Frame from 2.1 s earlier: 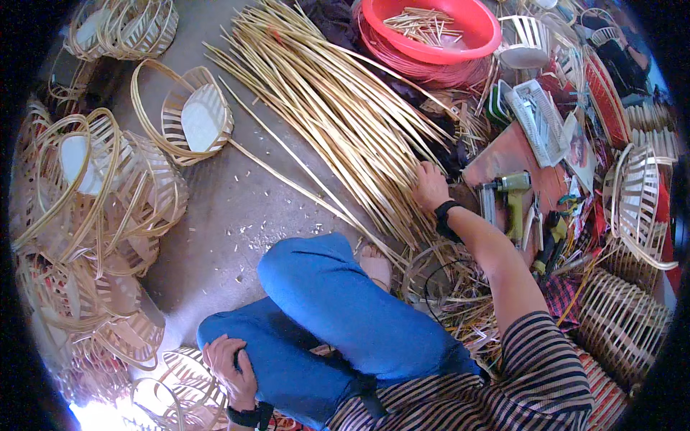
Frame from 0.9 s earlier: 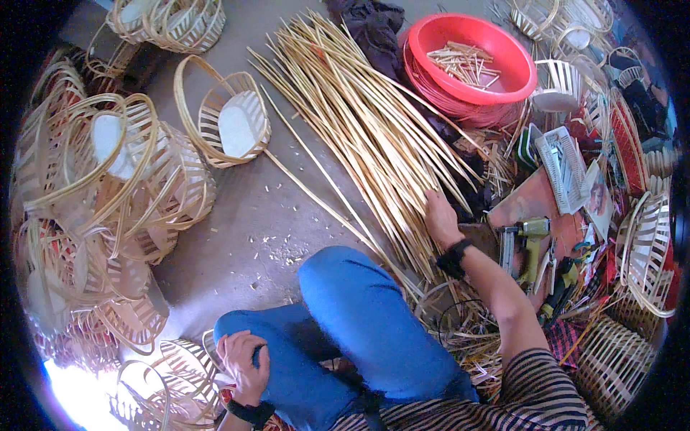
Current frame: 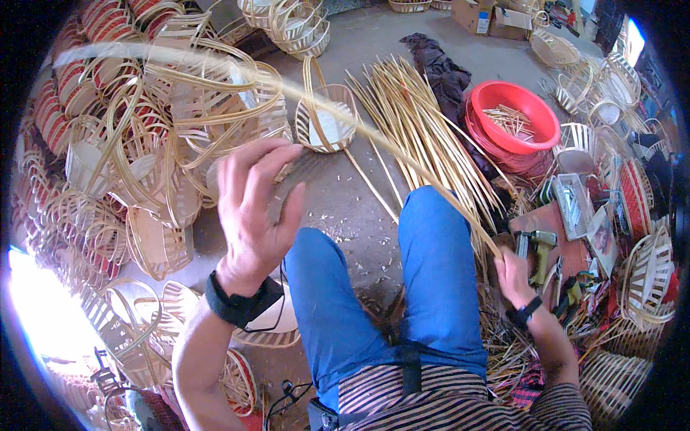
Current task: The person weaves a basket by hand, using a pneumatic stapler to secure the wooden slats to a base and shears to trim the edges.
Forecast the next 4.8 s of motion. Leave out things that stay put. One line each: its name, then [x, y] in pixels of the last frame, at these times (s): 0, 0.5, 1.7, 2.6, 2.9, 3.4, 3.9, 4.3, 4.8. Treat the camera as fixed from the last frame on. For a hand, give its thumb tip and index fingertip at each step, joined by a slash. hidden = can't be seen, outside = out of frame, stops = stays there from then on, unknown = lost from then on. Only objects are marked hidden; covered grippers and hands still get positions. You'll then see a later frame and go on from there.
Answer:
long bamboo handle strip: [318, 105] [335, 199] [523, 88] [517, 114] [512, 113] [406, 39] [382, 154] [351, 129] [325, 140]
oval slatted basket: [267, 318] [267, 318] [267, 318] [244, 324] [210, 320] [341, 241] [376, 251] [384, 250] [378, 247]
left hand: [301, 176]/[301, 140] [278, 216]/[274, 209] [304, 341]/[292, 336] [258, 319]/[253, 323] [229, 314]/[218, 319] [393, 207]/[392, 179] [407, 190]/[390, 185] [391, 221]/[362, 172] [379, 217]/[338, 155]
right hand: [503, 249]/[505, 244] [475, 175]/[485, 170] [531, 150]/[525, 160] [526, 149]/[522, 152] [526, 149]/[517, 148] [521, 205]/[517, 189] [404, 254]/[399, 234] [383, 277]/[374, 290] [377, 274]/[370, 290]

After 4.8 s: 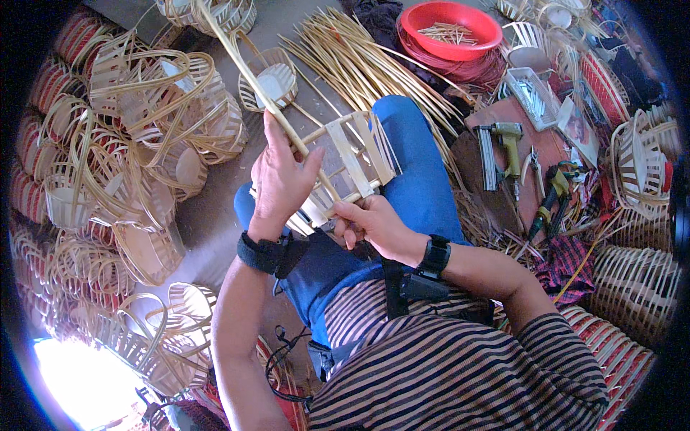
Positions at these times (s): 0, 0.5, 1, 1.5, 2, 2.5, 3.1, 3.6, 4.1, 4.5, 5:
long bamboo handle strip: [259, 91] [259, 70] [277, 95] [293, 85] [309, 92] [314, 93] [315, 94] [294, 88] [309, 77] [311, 80] [245, 59]
oval slatted basket: [334, 170] [341, 163] [341, 171] [345, 168] [350, 170] [350, 169] [353, 167] [343, 172] [357, 195] [363, 195] [348, 178]
yellow-green and black pneumatic stapler: [556, 193] [556, 193] [558, 190] [568, 181] [421, 214] [411, 212] [400, 212] [401, 172] [366, 174] [342, 179] [506, 166]
left hand: [329, 143]/[274, 99] [334, 181]/[319, 116] [346, 179]/[327, 119] [360, 167]/[341, 106] [372, 161]/[350, 101] [376, 157]/[351, 93] [374, 158]/[353, 97] [360, 157]/[293, 102] [379, 173]/[334, 110] [379, 173]/[335, 110] [336, 167]/[292, 114]
right hand: [344, 199]/[343, 217] [356, 211]/[356, 225] [552, 190]/[559, 188] [564, 166]/[564, 168] [451, 228]/[442, 208] [444, 226]/[435, 205] [437, 223]/[426, 205] [452, 185]/[436, 156] [434, 179]/[417, 160] [429, 170]/[410, 147] [508, 175]/[505, 156]

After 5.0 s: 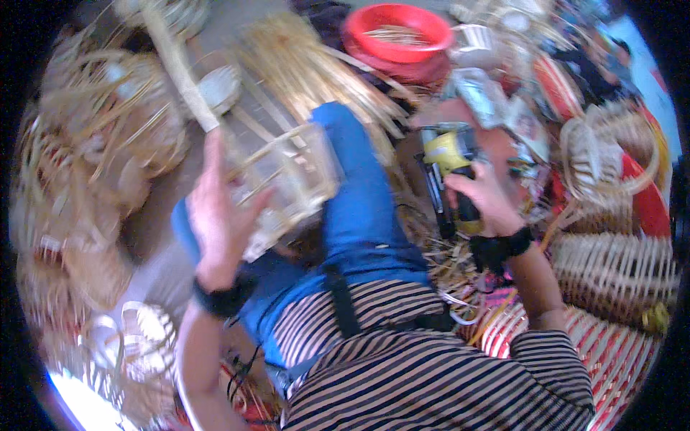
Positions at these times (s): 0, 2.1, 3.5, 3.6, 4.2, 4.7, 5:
long bamboo handle strip: [176, 65] [62, 164] [283, 28] [280, 27] outside [158, 97] [144, 127]
oval slatted basket: [280, 189] [232, 211] [273, 172] [272, 170] [271, 172] [264, 173] [249, 179]
yellow-green and black pneumatic stapler: [450, 167] [514, 193] stops
left hand: [269, 177]/[221, 123] [105, 217]/[144, 225] [283, 41]/[272, 13] [286, 33]/[274, 11] outside [358, 98]/[351, 97] [341, 91]/[326, 88]

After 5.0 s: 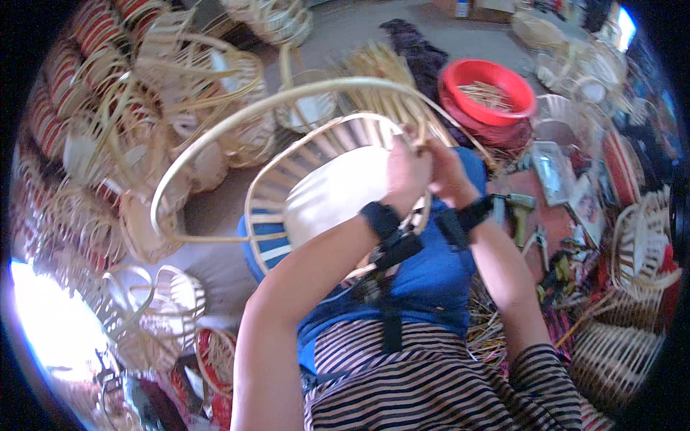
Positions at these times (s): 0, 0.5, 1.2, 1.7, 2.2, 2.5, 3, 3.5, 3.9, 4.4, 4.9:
long bamboo handle strip: [248, 112] [295, 90] [319, 110] [320, 117] [321, 114] [329, 111] [333, 123] [333, 125] [311, 112] [325, 129] [336, 125]
oval slatted basket: [332, 194] [347, 209] [352, 201] [353, 204] [353, 206] [361, 202] [359, 205] [358, 201] [349, 215] [345, 242] [344, 246]
yellow-green and black pneumatic stapler: [560, 272] [560, 272] [560, 272] [563, 271] [562, 284] [541, 258] [428, 265] [415, 261] [438, 255] [414, 243] [407, 240]
left hand: [435, 141]/[422, 134] [373, 180]/[385, 174] [364, 205]/[363, 143] [365, 211]/[365, 146] [371, 210]/[357, 128] [379, 208]/[369, 135] [378, 202]/[366, 136] [378, 198]/[364, 132] [366, 195]/[321, 118] [362, 235]/[338, 159] [371, 231]/[347, 155]
right hand: [438, 131]/[417, 126] [383, 239]/[364, 228] [365, 230]/[352, 242] [554, 262]/[566, 262] [565, 261]/[569, 263] [542, 255]/[541, 259] [433, 296]/[431, 271] [426, 283]/[424, 264] [447, 279]/[445, 258] [430, 266]/[424, 238] [424, 262]/[416, 234]

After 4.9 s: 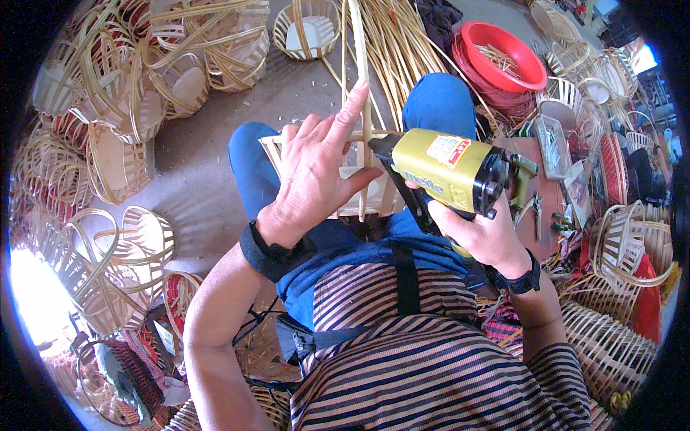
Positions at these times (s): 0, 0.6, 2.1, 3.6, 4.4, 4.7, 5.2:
long bamboo handle strip: [358, 41] [364, 39] [287, 1] outside [254, 49] [234, 63] [222, 65]
oval slatted basket: [350, 178] [352, 174] [327, 144] [342, 110] [301, 186] [270, 209] [277, 207]
yellow-green and black pneumatic stapler: [442, 175] [445, 171] [537, 237] stops
thin bamboo strip: [363, 62] [363, 62] [363, 62] [363, 62] [363, 62] [356, 87] [369, 89]
left hand: [380, 164]/[370, 74] [381, 161]/[373, 73] [417, 126]/[417, 113] [365, 103]/[352, 65] [243, 154]/[253, 171] [199, 175]/[205, 201] [201, 173]/[217, 205]
right hand: [444, 203]/[436, 172] [448, 195]/[438, 171] [532, 137]/[541, 132] [359, 4]/[360, 11] [426, 140]/[425, 138] [378, 191]/[382, 185] [385, 199]/[394, 185]

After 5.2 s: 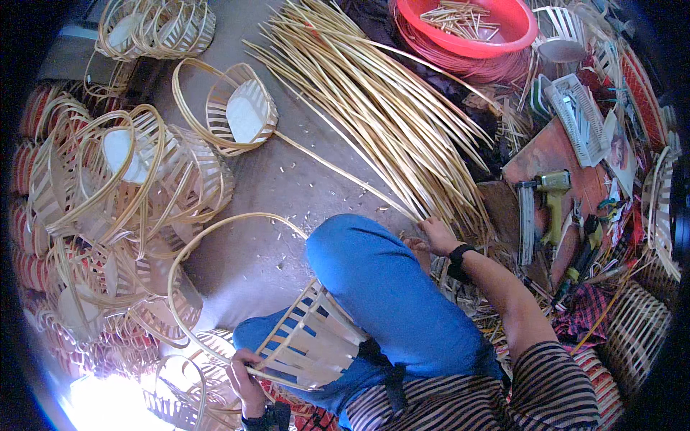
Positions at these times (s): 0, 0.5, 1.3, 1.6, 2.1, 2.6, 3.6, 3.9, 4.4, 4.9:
long bamboo handle strip: [192, 242] [190, 231] [196, 227] [195, 231] [194, 228] [194, 231] [194, 230] [193, 229] [185, 231] [193, 229]
oval slatted basket: [309, 337] [313, 336] [312, 340] [313, 342] [312, 341] [311, 345] [310, 343] [310, 340] [319, 325] [328, 312]
left hand: [237, 350]/[264, 355] [242, 367]/[261, 363] [235, 377]/[256, 376] [236, 379]/[258, 380] [234, 381]/[255, 380] [231, 382]/[251, 381] [229, 379]/[250, 379] [230, 373]/[253, 372] [240, 350]/[261, 350] [263, 302]/[285, 304]
right hand: [419, 239]/[423, 219] [415, 239]/[418, 217] [430, 186]/[431, 175] [427, 201]/[434, 192] [420, 192]/[420, 185] [441, 181]/[443, 170] [429, 176]/[430, 167] [431, 190]/[440, 189] [425, 182]/[420, 187] [456, 170]/[451, 175]

